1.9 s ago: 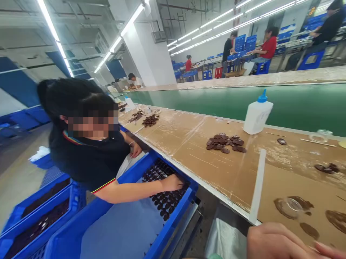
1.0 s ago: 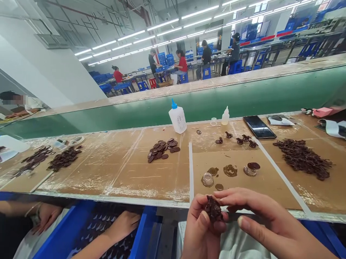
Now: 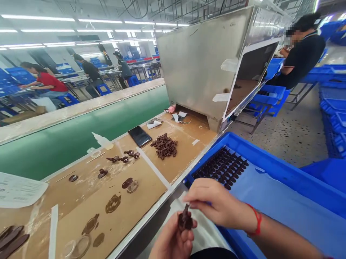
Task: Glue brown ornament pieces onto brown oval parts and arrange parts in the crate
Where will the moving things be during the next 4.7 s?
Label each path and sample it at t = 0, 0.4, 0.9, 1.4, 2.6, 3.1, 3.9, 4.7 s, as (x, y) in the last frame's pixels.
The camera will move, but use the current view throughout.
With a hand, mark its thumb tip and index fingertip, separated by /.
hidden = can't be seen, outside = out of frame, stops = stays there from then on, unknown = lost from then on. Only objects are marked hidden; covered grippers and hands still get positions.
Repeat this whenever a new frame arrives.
brown oval part with ornament: (185, 219) (215, 183) (218, 177) hidden hidden hidden hidden hidden
left hand: (181, 215)/(189, 214) (205, 181)/(216, 181) (212, 176)/(225, 180) (210, 174)/(217, 177) (206, 178)/(212, 178) (205, 178)/(211, 179) (210, 179)/(214, 182) (206, 178)/(210, 181)
right hand: (189, 203)/(183, 209) (222, 176)/(217, 178) (228, 168)/(223, 178) (231, 144)/(233, 143) (234, 149)/(233, 147) unknown

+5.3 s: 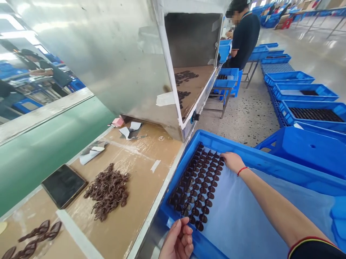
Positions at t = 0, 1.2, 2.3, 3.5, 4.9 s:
right hand: (219, 159)/(220, 156) (207, 150)/(208, 147) (210, 148)/(210, 145) (210, 150)/(210, 147) (216, 153)/(217, 150)

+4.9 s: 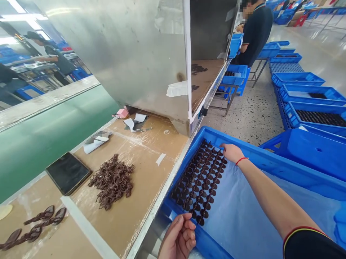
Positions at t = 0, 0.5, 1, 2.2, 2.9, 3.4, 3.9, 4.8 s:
left hand: (187, 216)/(190, 215) (197, 232)/(202, 231) outside outside/(217, 252) outside/(215, 249) outside/(213, 248) (208, 252)/(210, 243) unknown
right hand: (220, 150)/(221, 147) (219, 151)/(221, 148) (202, 221)/(193, 214) (204, 201)/(202, 194) (205, 189)/(205, 183) (208, 179)/(209, 174) (212, 168)/(213, 165) (215, 158)/(216, 154)

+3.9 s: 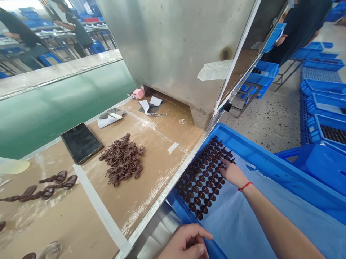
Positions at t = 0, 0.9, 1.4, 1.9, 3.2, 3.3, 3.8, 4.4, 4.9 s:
right hand: (218, 167)/(219, 163) (223, 157)/(224, 153) (224, 155)/(225, 152) (250, 157)/(252, 156) (232, 148)/(234, 147) (229, 146)/(231, 144) (226, 150)/(228, 147) (231, 149)/(233, 146) (229, 150)/(230, 146)

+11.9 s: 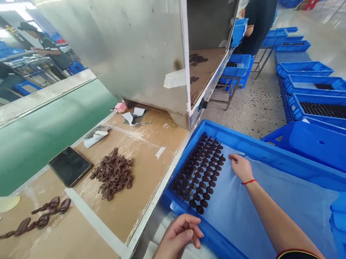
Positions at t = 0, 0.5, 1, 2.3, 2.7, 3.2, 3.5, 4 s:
left hand: (193, 233)/(198, 224) (179, 235)/(186, 223) stops
right hand: (225, 158)/(226, 156) (213, 222)/(200, 205) (214, 209)/(205, 191) (211, 178)/(213, 175) (213, 173)/(215, 170) (216, 163)/(218, 160) (224, 154)/(226, 152) (220, 157)/(222, 156)

